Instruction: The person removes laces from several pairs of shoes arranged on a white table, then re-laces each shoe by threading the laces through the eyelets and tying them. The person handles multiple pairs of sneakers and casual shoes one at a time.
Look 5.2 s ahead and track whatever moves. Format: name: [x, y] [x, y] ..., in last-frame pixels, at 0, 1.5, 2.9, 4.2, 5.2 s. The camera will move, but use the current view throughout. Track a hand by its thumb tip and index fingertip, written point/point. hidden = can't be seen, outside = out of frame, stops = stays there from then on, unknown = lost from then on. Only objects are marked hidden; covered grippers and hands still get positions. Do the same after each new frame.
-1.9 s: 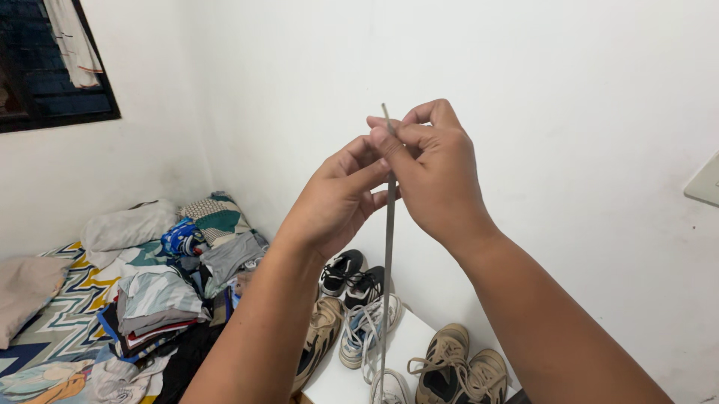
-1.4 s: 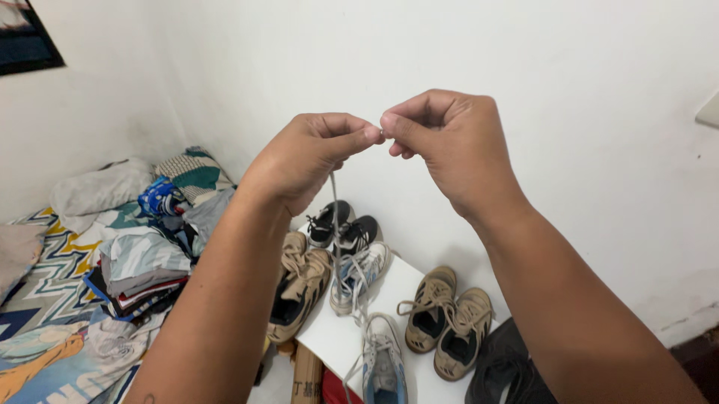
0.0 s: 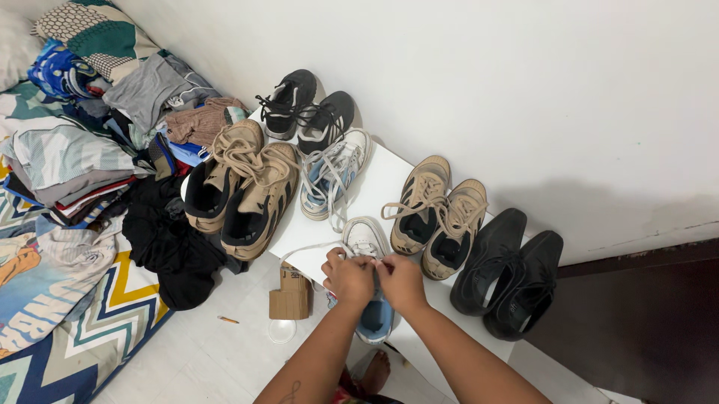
white and light blue sneaker: [371, 281] [372, 277] [372, 275] [372, 275] [364, 305]
white shoelace: [366, 260] [380, 256] [378, 253] [387, 256] [454, 220]
left hand: [374, 265]/[372, 262] [365, 271]/[346, 258] [359, 257]/[363, 251] [362, 268]/[353, 241] [365, 234]/[368, 242]
right hand: [382, 262]/[383, 262] [395, 248]/[396, 249] [384, 259]/[386, 254] [389, 258]/[392, 265] [631, 177]/[606, 222]

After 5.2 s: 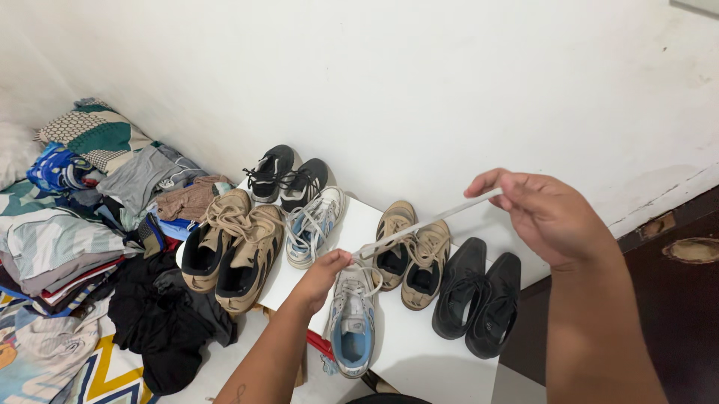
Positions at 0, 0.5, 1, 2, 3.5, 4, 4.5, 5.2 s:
white and light blue sneaker: [354, 316] [354, 316] [352, 306] [355, 295] [351, 286] [356, 290] stops
white shoelace: [413, 229] [415, 263] [362, 278] [351, 286] [307, 305] [350, 281] [312, 311] [353, 284]
left hand: [349, 256]/[352, 263] [363, 262]/[365, 267] [347, 299]/[334, 292] [344, 292]/[342, 288] [226, 327]/[224, 327] [344, 289]/[342, 287] [261, 335]/[262, 333] [344, 288]/[346, 286]
right hand: [506, 177]/[499, 208] [513, 181]/[485, 191] [379, 261]/[376, 254] [354, 293]/[355, 291] [343, 297]/[354, 297] [368, 300]/[377, 289] [373, 302]/[377, 290] [370, 297]/[372, 284]

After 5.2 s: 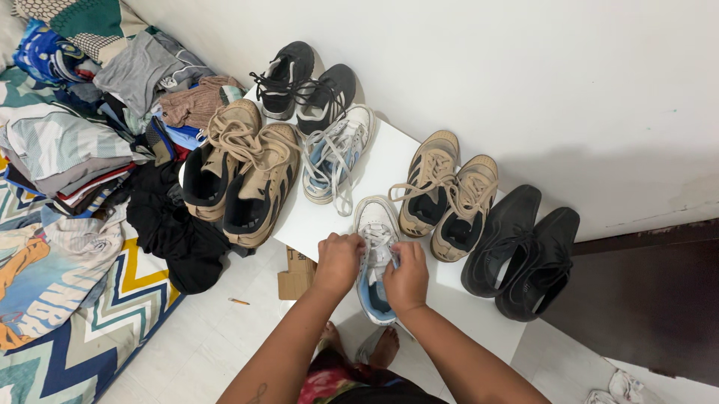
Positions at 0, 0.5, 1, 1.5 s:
right hand: [390, 262]/[393, 248] [391, 262]/[395, 247] [379, 255]/[375, 246] [376, 246]/[375, 245]

